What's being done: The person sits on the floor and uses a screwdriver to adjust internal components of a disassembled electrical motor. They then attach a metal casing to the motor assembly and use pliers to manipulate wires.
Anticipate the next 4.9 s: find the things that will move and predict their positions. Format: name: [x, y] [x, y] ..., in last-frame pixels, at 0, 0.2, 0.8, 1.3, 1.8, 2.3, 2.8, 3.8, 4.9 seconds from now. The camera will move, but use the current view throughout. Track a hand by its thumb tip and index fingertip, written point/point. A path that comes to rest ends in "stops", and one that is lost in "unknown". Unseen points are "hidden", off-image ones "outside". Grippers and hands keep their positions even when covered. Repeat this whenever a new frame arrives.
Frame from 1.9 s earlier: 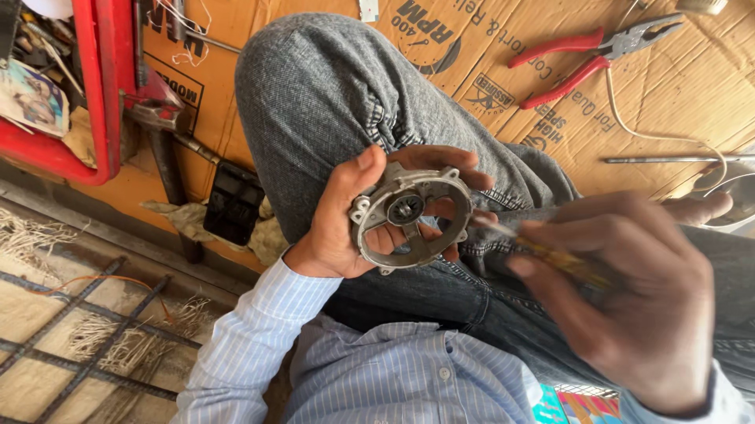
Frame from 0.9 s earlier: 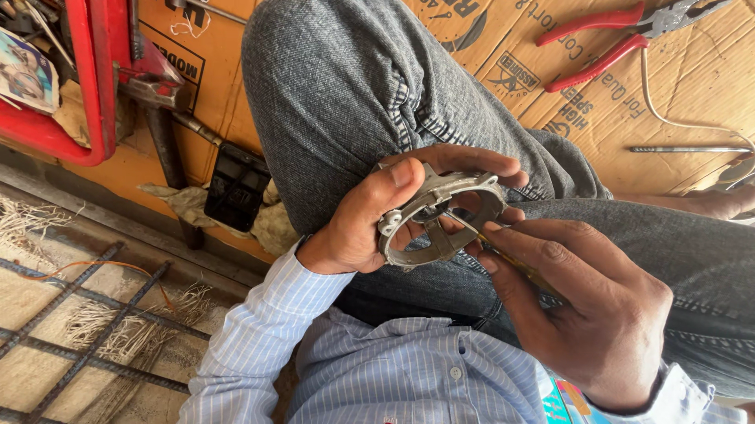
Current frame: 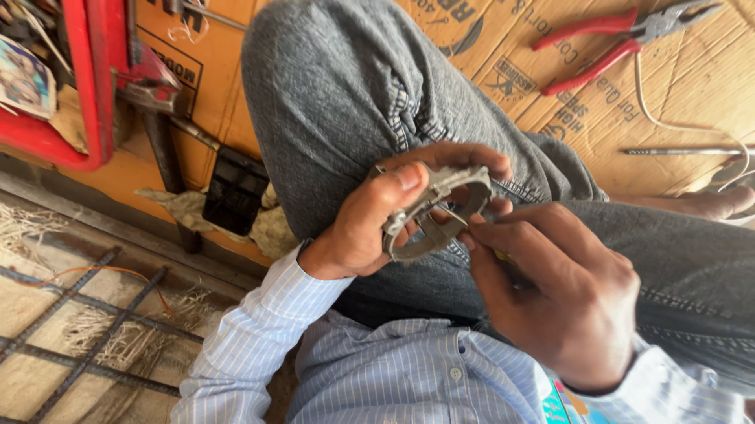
round grey metal motor end casing: [435, 213] [441, 219] [443, 221] [445, 222] [447, 222] [447, 218] [469, 197] [540, 193] [569, 201]
yellow-handled screwdriver: [495, 249] [488, 236] [478, 234] [478, 234] [482, 235] [498, 239] [503, 206] [741, 306] [697, 191]
left hand: [419, 171]/[493, 172] [420, 174]/[497, 177] [427, 179]/[499, 182] [431, 182]/[501, 185] [430, 180]/[505, 186] [438, 187]/[508, 174] [469, 150]/[550, 140] [496, 71]/[642, 90] [505, 95]/[665, 67]
right hand: [470, 238]/[476, 223] [500, 248]/[500, 230] [494, 259]/[483, 237] [497, 262]/[486, 239] [501, 265]/[492, 243] [486, 253]/[477, 245] [502, 229]/[493, 222] [731, 334]/[739, 293] [749, 203]/outside

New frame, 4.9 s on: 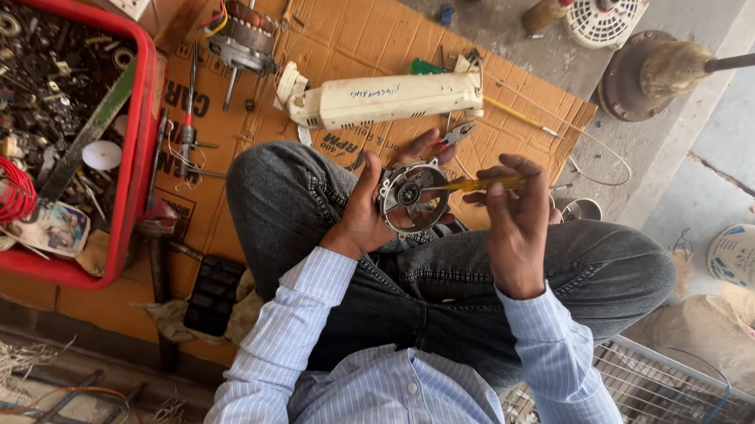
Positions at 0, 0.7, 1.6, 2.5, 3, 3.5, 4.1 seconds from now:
round grey metal motor end casing: [414, 198] [416, 208] [407, 200] [406, 200] [405, 197] [398, 183] [421, 180]
yellow-handled screwdriver: [474, 185] [455, 190] [393, 228] [392, 218] [387, 217] [507, 193] [467, 210]
left hand: [362, 151]/[435, 134] [379, 163]/[441, 144] [372, 155]/[434, 147] [367, 156]/[434, 147] [357, 151]/[431, 141] [337, 142]/[407, 121] [360, 148]/[417, 128]
right hand: [493, 184]/[502, 159] [470, 180]/[484, 153] [435, 237]/[448, 227] [422, 237]/[435, 232] [425, 241]/[435, 234] [514, 178]/[530, 176] [431, 221]/[454, 152]

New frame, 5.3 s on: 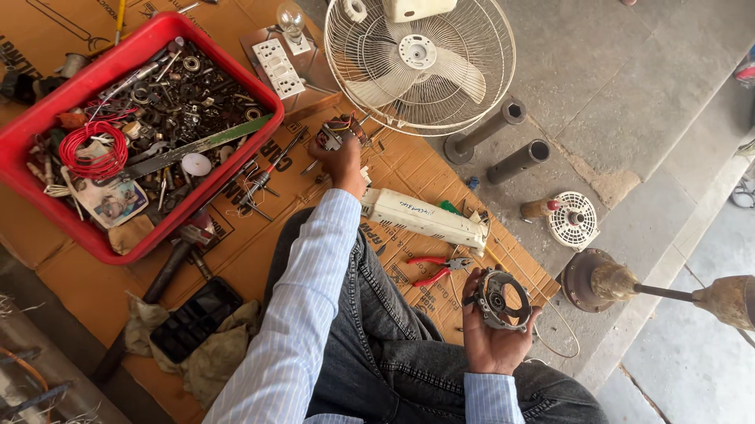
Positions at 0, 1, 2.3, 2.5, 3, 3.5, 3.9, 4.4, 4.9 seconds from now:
round grey metal motor end casing: [503, 299] [465, 296] [464, 305] [464, 305] [464, 305] [473, 304] [510, 309] [520, 285] [515, 280]
fan motor with copper windings and shaft: [337, 137] [400, 153] [404, 178] [401, 176] [416, 177] [414, 177] [418, 179] [429, 178] [428, 182]
long white plastic fan housing: [422, 218] [449, 232] [454, 260] [452, 257] [453, 261] [452, 258] [452, 259] [451, 257] [445, 260]
left hand: [354, 134]/[317, 136] [421, 188]/[385, 122] [440, 217]/[421, 152] [431, 216]/[420, 156] [437, 212]/[409, 154] [423, 222]/[402, 152] [428, 220]/[401, 157] stops
right hand: [546, 309]/[501, 269] [497, 286]/[471, 282] [434, 216]/[421, 172] [431, 215]/[414, 169] [492, 326]/[520, 301] [452, 317]/[499, 300] [563, 349]/[519, 303] [562, 318]/[521, 279] [510, 327]/[544, 278]

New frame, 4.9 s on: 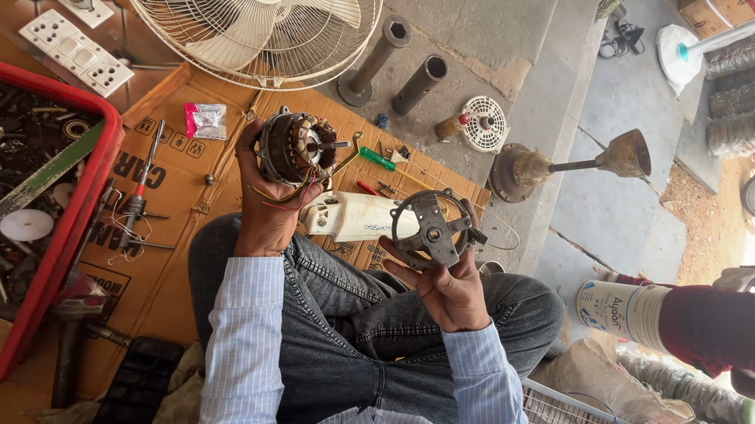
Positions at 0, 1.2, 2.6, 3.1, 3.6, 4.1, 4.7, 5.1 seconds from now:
round grey metal motor end casing: [432, 230] [378, 207] [336, 241] [184, 243] [249, 232] [287, 250] [318, 214] [324, 204]
fan motor with copper windings and shaft: [296, 148] [299, 149] [292, 147] [281, 142] [291, 150] [295, 153] stops
long white plastic fan housing: [357, 218] [345, 220] [324, 226] [328, 231] [319, 239] [323, 237] [325, 234] [329, 234]
left hand: [322, 187]/[263, 120] [315, 177]/[263, 122] [315, 182]/[264, 122] [311, 188]/[263, 126] [329, 189]/[272, 123] [333, 190]/[273, 125] [333, 183]/[273, 124] [337, 192]/[276, 129]
right hand: [442, 270]/[457, 205] [388, 229]/[406, 185] [349, 244]/[390, 204] [286, 240]/[255, 170] [330, 232]/[317, 171] [343, 243]/[369, 205] [350, 216]/[388, 175] [353, 218]/[388, 160]

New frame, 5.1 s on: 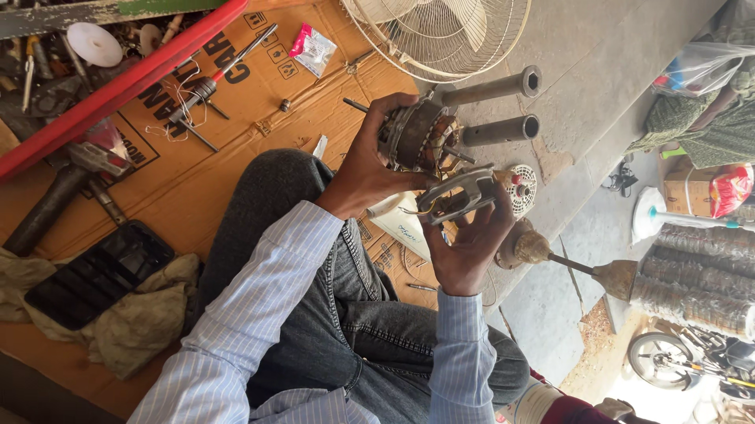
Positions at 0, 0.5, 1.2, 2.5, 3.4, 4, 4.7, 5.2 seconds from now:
round grey metal motor end casing: [458, 197] [434, 208] [453, 200] [471, 212] [468, 203] [470, 204] [455, 185] [453, 180]
fan motor with copper windings and shaft: [419, 134] [420, 132] [424, 138] [435, 158] [431, 155] stops
long white plastic fan housing: [402, 220] [401, 224] [399, 219] [410, 228] [408, 229] [414, 228] [430, 232] [411, 224]
left hand: [435, 187]/[414, 100] [433, 179]/[412, 97] [429, 189]/[421, 105] [423, 203]/[436, 122] [429, 198]/[431, 129] [429, 189]/[426, 122] [425, 182]/[427, 120] [414, 154]/[427, 119]
right hand: [422, 217]/[497, 186] [403, 211]/[471, 223] [416, 213]/[496, 192] [435, 224]/[516, 200] [439, 219]/[503, 181] [462, 221]/[498, 198] [449, 206]/[480, 174] [413, 212]/[486, 145]

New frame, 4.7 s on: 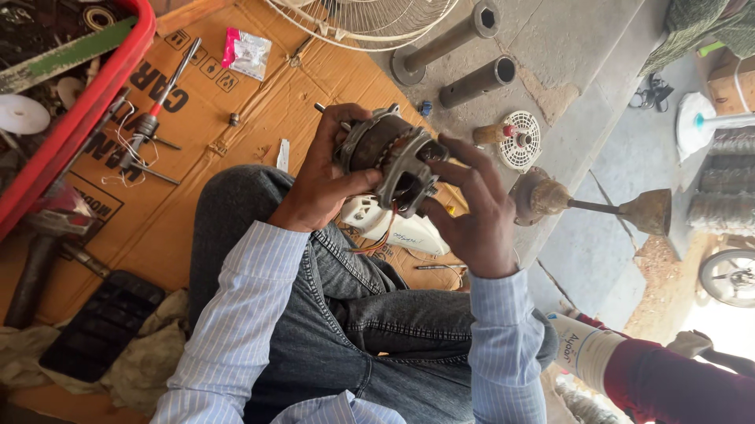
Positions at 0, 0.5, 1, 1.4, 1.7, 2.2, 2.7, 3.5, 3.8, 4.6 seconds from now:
round grey metal motor end casing: [413, 173] [406, 170] [399, 174] [404, 174] [405, 170] [411, 177] [406, 174] [383, 155] [326, 126] [314, 115]
fan motor with copper windings and shaft: [377, 145] [377, 147] [377, 159] [379, 157] [378, 152] [383, 162] [381, 159] [367, 146] [325, 135] [313, 124]
long white plastic fan housing: [399, 230] [377, 225] [373, 236] [372, 235] [369, 232] [367, 237] [367, 234] [408, 237] [403, 238] [405, 225]
left hand: [379, 178]/[365, 112] [359, 153]/[366, 111] [349, 140]/[374, 116] [352, 144]/[377, 118] [351, 145]/[376, 108] [349, 143]/[375, 113] [344, 136]/[352, 120] [388, 189]/[358, 123] [322, 130]/[334, 123] [307, 121]/[321, 111]
right hand: [415, 196]/[434, 156] [377, 212]/[428, 124] [366, 203]/[420, 118] [362, 212]/[440, 131] [366, 211]/[433, 134] [366, 216]/[441, 133] [355, 211]/[457, 140] [354, 210]/[447, 136] [437, 236]/[440, 219] [381, 272]/[384, 265]

